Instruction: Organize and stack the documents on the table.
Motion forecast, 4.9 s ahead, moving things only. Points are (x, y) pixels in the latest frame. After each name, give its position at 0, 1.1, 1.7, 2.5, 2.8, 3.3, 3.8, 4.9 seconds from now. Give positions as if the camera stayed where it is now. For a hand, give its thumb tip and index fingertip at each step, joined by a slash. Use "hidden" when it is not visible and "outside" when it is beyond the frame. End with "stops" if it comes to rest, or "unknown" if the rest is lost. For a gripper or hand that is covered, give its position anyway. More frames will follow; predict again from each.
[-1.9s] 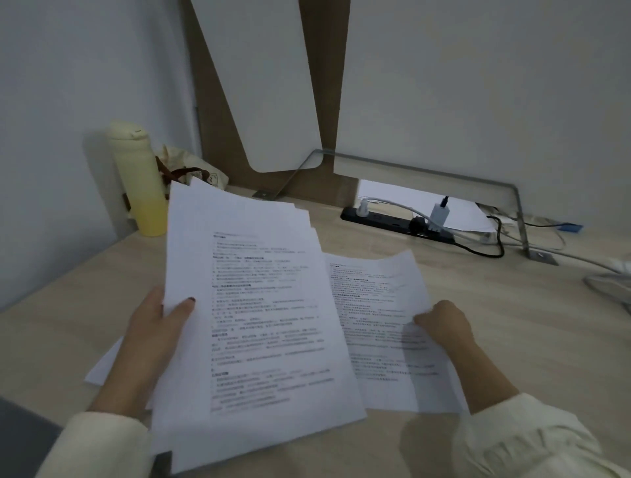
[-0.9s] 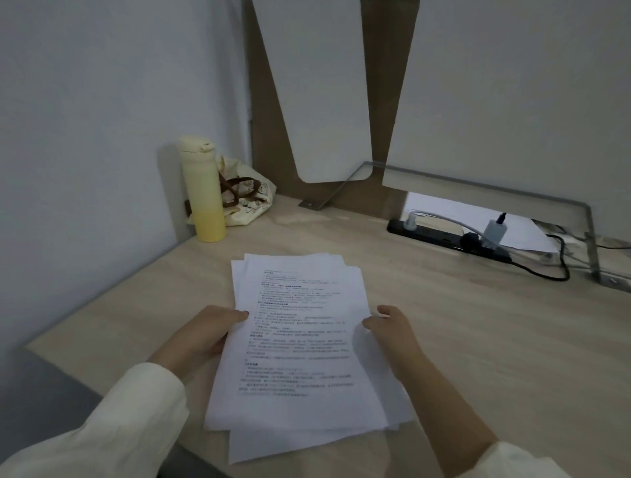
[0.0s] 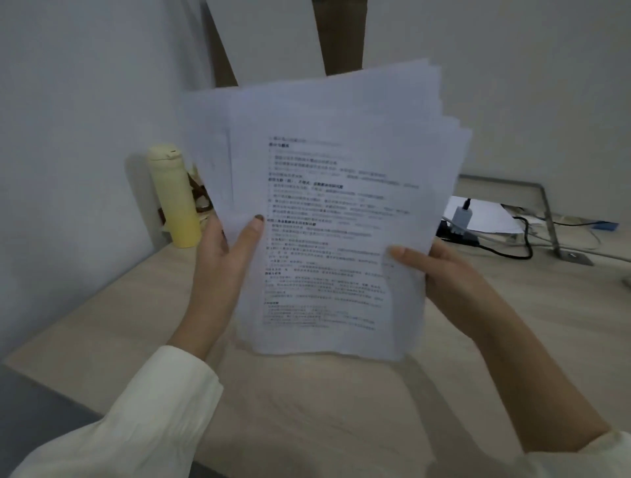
stack of printed documents: (328, 222) (368, 262) (385, 264) (396, 265) (399, 267) (401, 269) (407, 271) (419, 246)
left hand: (259, 217)/(253, 194) (313, 218)/(300, 196) (322, 167)/(297, 150) (346, 293)/(352, 280) (355, 302)/(353, 283) (359, 311)/(357, 291) (339, 141)/(349, 147) (410, 143)/(413, 143)
right hand: (389, 251)/(378, 228) (412, 275)/(400, 257) (426, 266)/(411, 256) (423, 299)/(413, 279) (429, 308)/(417, 287) (430, 311)/(421, 295) (428, 318)/(419, 300) (520, 321)/(472, 302)

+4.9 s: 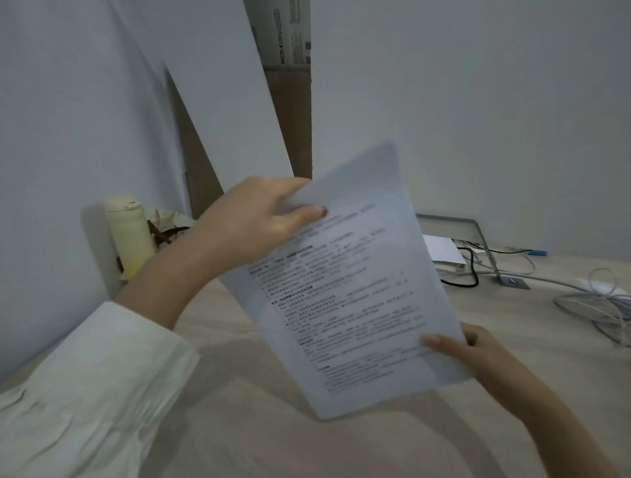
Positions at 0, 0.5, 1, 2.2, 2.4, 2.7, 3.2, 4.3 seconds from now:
stack of printed documents: (350, 291) (353, 328) (357, 330) (331, 303) (339, 305) (354, 307) (367, 300) (433, 420)
left hand: (330, 205)/(336, 203) (293, 350)/(291, 320) (298, 362)/(296, 332) (279, 293)/(272, 269) (284, 294)/(285, 273) (300, 318)/(295, 295) (309, 336)/(306, 313) (379, 336)/(389, 341)
right hand: (436, 354)/(408, 337) (424, 341)/(411, 321) (431, 383)/(416, 338) (415, 349)/(403, 320) (407, 341)/(395, 308) (405, 332)/(397, 313) (409, 344)/(399, 327) (542, 405)/(535, 393)

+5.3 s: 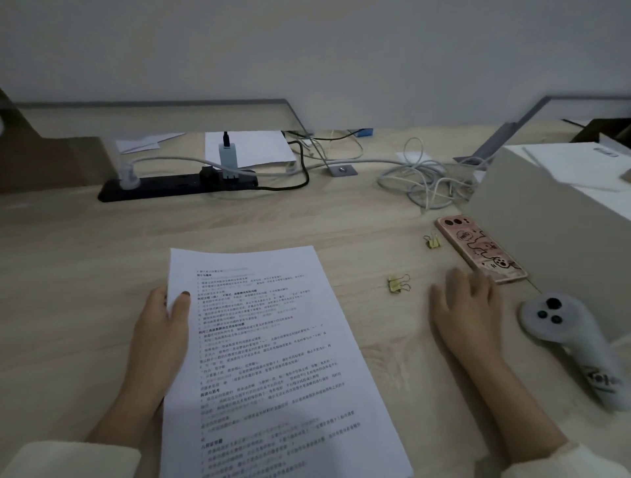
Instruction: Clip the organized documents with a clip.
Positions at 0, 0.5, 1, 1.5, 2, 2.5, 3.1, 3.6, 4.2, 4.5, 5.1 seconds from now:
stack of printed documents: (271, 360) (268, 351) (229, 357) (190, 359) (183, 357) (181, 351) (168, 347) (168, 343) (159, 342) (160, 341) (175, 351)
teal binder clip: (496, 308) (496, 308) (378, 284) (251, 259) (58, 295) (40, 298) (31, 274) (22, 259) (41, 254) (50, 259) (53, 280)
left hand: (187, 288)/(194, 294) (184, 289)/(191, 286) (141, 296)/(148, 297) (95, 307)/(100, 316) (96, 306)/(100, 311) (98, 306)/(107, 306) (92, 304)/(100, 300) (92, 306)/(107, 300) (93, 299)/(99, 289) (93, 300)/(103, 292) (98, 306)/(108, 293)
right hand: (435, 288)/(449, 273) (394, 236)/(396, 227) (299, 256)/(290, 252) (282, 239)/(278, 244) (136, 275)/(132, 284) (114, 302)/(123, 294) (109, 272)/(108, 255) (104, 257)/(105, 247) (102, 249)/(104, 241) (100, 253)/(104, 246) (131, 248)/(125, 234)

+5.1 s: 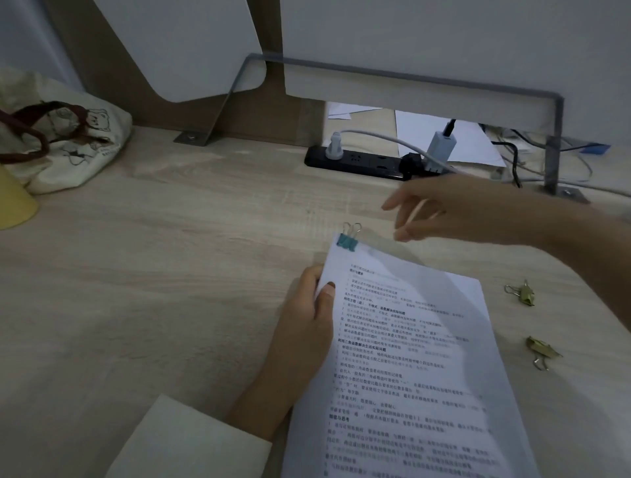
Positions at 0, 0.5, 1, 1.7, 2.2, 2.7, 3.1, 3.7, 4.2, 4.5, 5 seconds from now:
stack of printed documents: (404, 363) (403, 383) (414, 400) (408, 383) (408, 372) (405, 376) (410, 378) (410, 379) (404, 391) (403, 399) (421, 409)
yellow binder clip: (541, 348) (463, 329) (384, 311) (389, 291) (434, 265) (414, 269) (399, 283) (395, 290) stops
yellow binder clip: (525, 294) (525, 294) (525, 294) (525, 294) (525, 294) (525, 294) (525, 294) (525, 294) (525, 294) (507, 297) (473, 305)
left hand: (332, 281)/(345, 272) (328, 288)/(340, 248) (373, 296)/(375, 308) (337, 286)/(339, 276) (410, 288)/(376, 262) (386, 263)/(379, 268) (381, 284)/(383, 279) (374, 283)/(377, 286) (384, 296)/(384, 288) (389, 297)/(390, 276) (506, 312)/(482, 314)
right hand: (390, 237)/(378, 217) (527, 361)/(534, 358) (393, 295)/(379, 293) (393, 275)/(401, 305) (437, 249)/(447, 278) (413, 251)/(425, 267) (396, 261)/(406, 272) (385, 271)/(402, 281) (489, 252)/(491, 261) (510, 297)/(507, 288) (468, 280)/(485, 308)

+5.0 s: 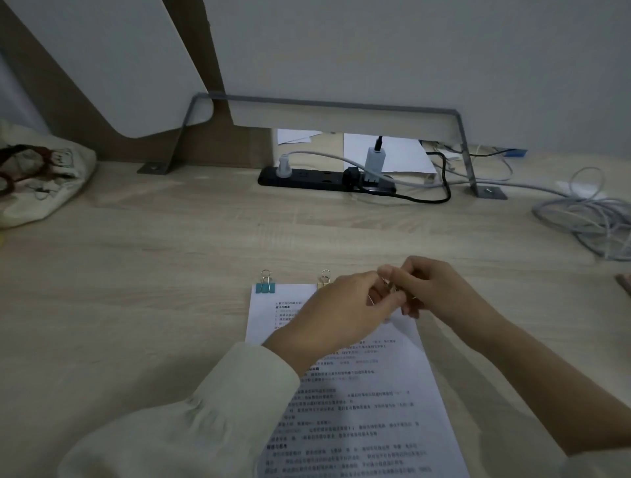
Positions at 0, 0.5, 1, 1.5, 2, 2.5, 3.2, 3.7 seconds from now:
stack of printed documents: (345, 379) (343, 371) (340, 370) (341, 370) (340, 363) (294, 342) (111, 258) (114, 247)
teal binder clip: (264, 287) (264, 287) (264, 287) (264, 287) (264, 287) (206, 246) (66, 183) (85, 173)
yellow binder clip: (323, 283) hidden hidden hidden hidden (278, 239) (121, 187) (126, 178)
yellow binder clip: (393, 289) (395, 273) (387, 282) (385, 285) (384, 276) (334, 228) (164, 190) (169, 181)
left hand: (405, 288)/(394, 294) (391, 276)/(386, 274) (379, 293)/(363, 282) (372, 283)/(366, 284) (373, 276)/(368, 281) (285, 268)/(289, 239) (99, 272)/(98, 244) (93, 255)/(96, 234)
right hand: (377, 266)/(394, 288) (396, 253)/(390, 275) (374, 265)/(389, 275) (370, 268)/(389, 276) (388, 260)/(381, 281) (352, 312)/(341, 305) (148, 266)/(176, 235) (150, 253)/(179, 224)

